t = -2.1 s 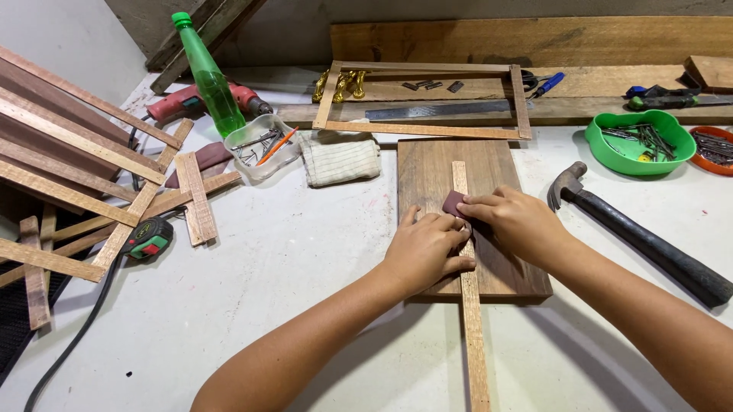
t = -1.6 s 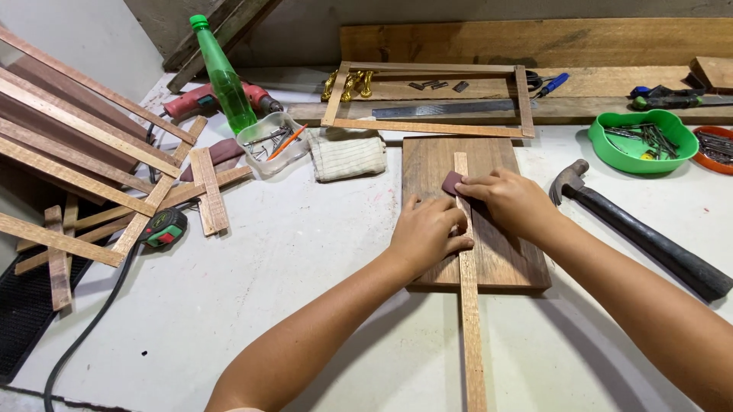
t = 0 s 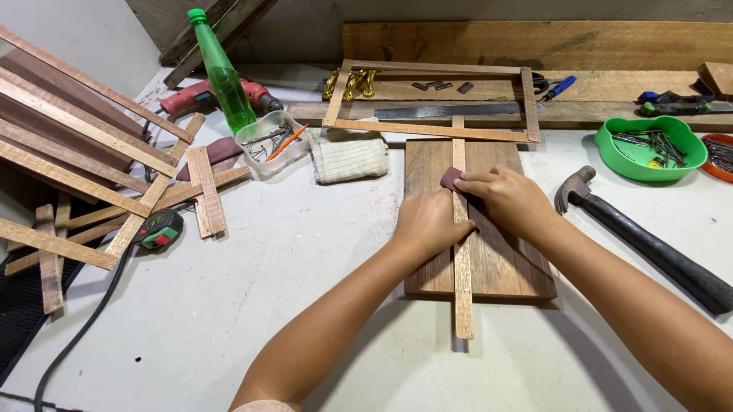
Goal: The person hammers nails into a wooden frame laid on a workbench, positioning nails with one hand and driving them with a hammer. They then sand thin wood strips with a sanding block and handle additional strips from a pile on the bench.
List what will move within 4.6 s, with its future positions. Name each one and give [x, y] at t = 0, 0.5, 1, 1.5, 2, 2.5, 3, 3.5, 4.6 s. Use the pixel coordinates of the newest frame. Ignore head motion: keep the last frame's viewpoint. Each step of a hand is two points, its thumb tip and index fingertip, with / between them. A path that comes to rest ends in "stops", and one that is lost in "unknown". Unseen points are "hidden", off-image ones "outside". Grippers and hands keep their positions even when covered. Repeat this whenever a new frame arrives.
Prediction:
thin light wood strip: [460, 217] [464, 202] [461, 192] [458, 184] [465, 171] [462, 160] [458, 162] [461, 171] [448, 190]
maroon sanding block: [452, 179] [457, 182] [456, 204] [450, 189] [459, 187] [460, 218] [453, 202] [472, 226] [446, 207]
left hand: [470, 227]/[443, 213] [474, 252]/[446, 246] [470, 238]/[444, 239] [470, 226]/[449, 229] [480, 275]/[449, 238] [481, 258]/[454, 234] [479, 259]/[441, 243] [485, 243]/[446, 218] [454, 258]/[434, 224]
right hand: [481, 196]/[460, 182] [485, 193]/[463, 184] [488, 230]/[462, 213] [482, 207]/[457, 191] [490, 200]/[466, 189] [491, 247]/[462, 226] [482, 217]/[460, 205] [509, 243]/[483, 230] [478, 227]/[455, 209]

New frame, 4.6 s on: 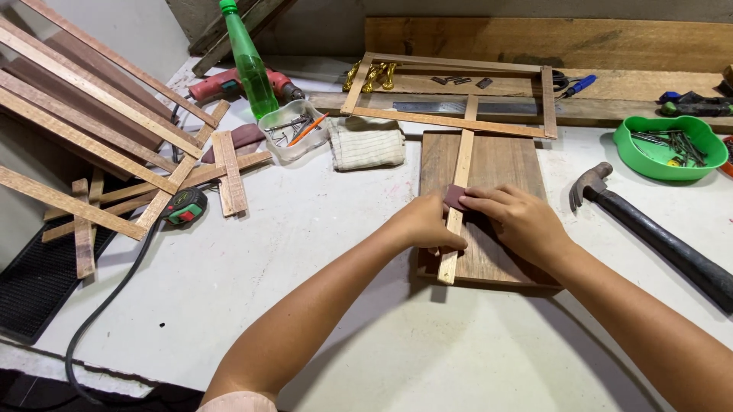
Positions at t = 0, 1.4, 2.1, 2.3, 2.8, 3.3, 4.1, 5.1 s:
thin light wood strip: [460, 183] [440, 204] [444, 206] [439, 206] [424, 207] [424, 207] [392, 182] [321, 179]
maroon sanding block: [457, 198] [449, 204] [507, 204] [476, 195] [400, 167] [379, 173] [359, 173] [375, 170]
left hand: [462, 247]/[444, 214] [419, 209]/[429, 201] [439, 217]/[436, 201] [458, 204]/[451, 155] [382, 167]/[384, 165] [359, 179]/[359, 179] [340, 214]/[330, 203] [268, 207]/[261, 198]
right hand: [488, 219]/[465, 199] [478, 220]/[451, 205] [544, 223]/[514, 205] [503, 212]/[483, 190] [412, 169]/[404, 158] [384, 183]/[377, 168] [364, 200]/[356, 187] [287, 186]/[276, 177]

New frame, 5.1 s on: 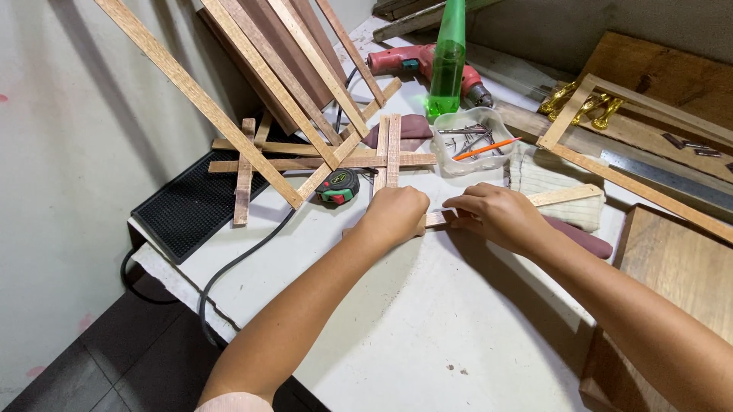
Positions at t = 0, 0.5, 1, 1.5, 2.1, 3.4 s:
thin light wood strip: [472, 211] [466, 214] [444, 208] [444, 208] hidden hidden
left hand: [418, 230]/[413, 216] [500, 254]/[499, 228] outside outside outside outside
right hand: [456, 222]/[447, 206] [530, 255]/[522, 226] outside outside outside outside

